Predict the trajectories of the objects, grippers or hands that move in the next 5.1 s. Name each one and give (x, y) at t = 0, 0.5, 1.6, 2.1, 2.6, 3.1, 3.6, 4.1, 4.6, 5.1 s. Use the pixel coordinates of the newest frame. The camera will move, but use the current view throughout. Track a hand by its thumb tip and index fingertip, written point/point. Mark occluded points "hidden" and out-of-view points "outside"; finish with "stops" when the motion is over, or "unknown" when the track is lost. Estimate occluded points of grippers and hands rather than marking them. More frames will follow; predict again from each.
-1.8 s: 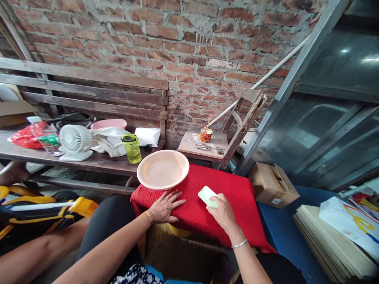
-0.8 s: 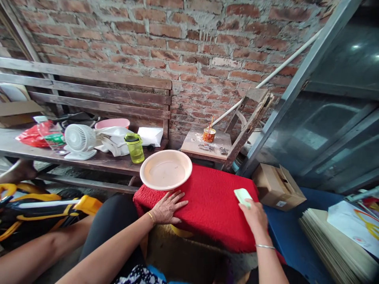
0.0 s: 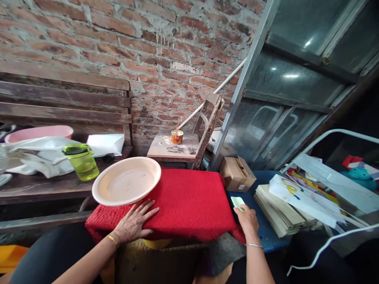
light green scrub brush: (238, 204) (201, 197) (240, 202) (236, 204) (201, 198) (203, 204) (190, 208) (177, 214) (150, 232) (213, 232)
left hand: (150, 230)/(158, 209) (151, 231)/(158, 208) (150, 231)/(158, 208) (151, 232)/(158, 208) (153, 234)/(160, 209) (145, 231)/(152, 211) (141, 228)/(145, 211) (137, 225)/(142, 214) (131, 217)/(140, 215) (133, 216)/(141, 215)
right hand: (238, 206)/(240, 207) (202, 206)/(202, 200) (239, 204)/(242, 206) (234, 209)/(236, 208) (199, 204)/(202, 200) (200, 209)/(204, 207) (189, 216)/(192, 211) (176, 225)/(178, 218) (159, 240)/(152, 236) (215, 244)/(214, 238)

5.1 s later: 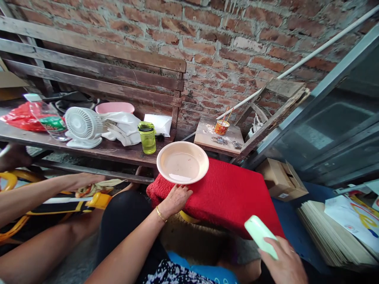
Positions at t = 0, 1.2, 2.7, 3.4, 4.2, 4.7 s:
light green scrub brush: (261, 236) (262, 222) (256, 199) (287, 212) (275, 211) (290, 221)
left hand: (185, 195)/(190, 196) (194, 206)/(199, 195) (203, 211)/(205, 197) (200, 196)/(202, 189) (197, 195)/(198, 188) (197, 195)/(199, 188)
right hand: (264, 249)/(262, 242) (261, 231)/(263, 228) (254, 201)/(256, 201) (286, 212)/(285, 214) (273, 215)/(273, 212) (289, 223)/(288, 223)

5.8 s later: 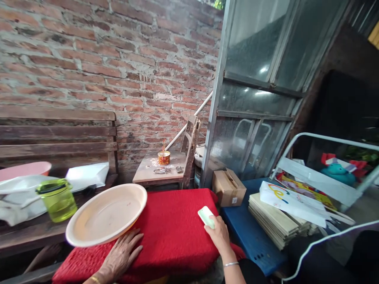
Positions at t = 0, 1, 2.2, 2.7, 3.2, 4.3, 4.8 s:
light green scrub brush: (207, 216) (176, 191) (217, 191) (172, 199) hidden (193, 192) (212, 199)
left hand: (139, 245)/(142, 235) (148, 247)/(152, 233) (145, 244)/(150, 233) stops
right hand: (208, 225)/(208, 218) (174, 194)/(176, 192) (212, 192)/(215, 194) (174, 206)/(175, 203) unknown

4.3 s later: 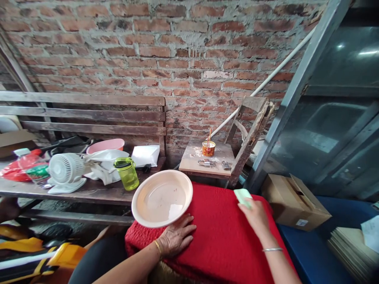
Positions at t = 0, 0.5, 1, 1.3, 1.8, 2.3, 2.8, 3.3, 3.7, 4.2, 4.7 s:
light green scrub brush: (243, 198) (273, 216) (216, 194) (195, 185) (291, 212) (212, 201) (245, 206) (231, 210) (221, 215) (308, 249) (201, 223)
left hand: (189, 237)/(195, 228) (190, 237)/(195, 227) (190, 237)/(195, 228) (189, 239)/(195, 228) (189, 238)/(195, 228) (188, 236)/(194, 227) (189, 237)/(195, 227) (190, 237)/(195, 227) (189, 235)/(195, 227) (190, 236)/(195, 227) (178, 255)/(186, 240)
right hand: (242, 205)/(243, 201) (268, 224)/(267, 219) (216, 202)/(217, 196) (195, 193)/(195, 189) (282, 209)/(287, 213) (215, 213)/(214, 207) (244, 214)/(243, 211) unknown

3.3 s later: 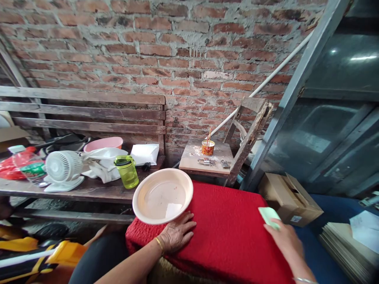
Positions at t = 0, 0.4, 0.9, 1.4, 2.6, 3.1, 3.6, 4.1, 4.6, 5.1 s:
light green scrub brush: (231, 207) (220, 211) (303, 243) (201, 220) (307, 251) (209, 235) (250, 240) (214, 242) (181, 244) outside
left hand: (190, 233)/(195, 224) (189, 232)/(195, 223) (190, 232)/(195, 223) (179, 251)/(186, 236) (170, 254)/(182, 239) (172, 257)/(183, 240) (170, 252)/(178, 240) (162, 246)/(170, 240) (159, 246)/(166, 235) (158, 246)/(166, 235)

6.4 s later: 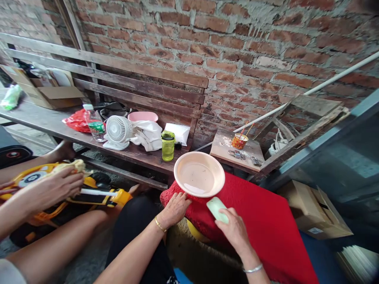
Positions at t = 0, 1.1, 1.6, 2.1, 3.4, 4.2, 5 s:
light green scrub brush: (218, 210) (223, 200) (309, 256) (288, 250) (250, 234) (272, 224) (245, 210)
left hand: (185, 206)/(189, 205) (194, 211)/(195, 214) (197, 215)/(200, 211) (197, 232)/(211, 210) (194, 225)/(210, 209) stops
right hand: (222, 222)/(220, 213) (223, 209)/(223, 205) (289, 253)/(291, 254) (289, 262)/(287, 257) (254, 249)/(252, 241) (272, 232)/(272, 229) (247, 220)/(245, 216)

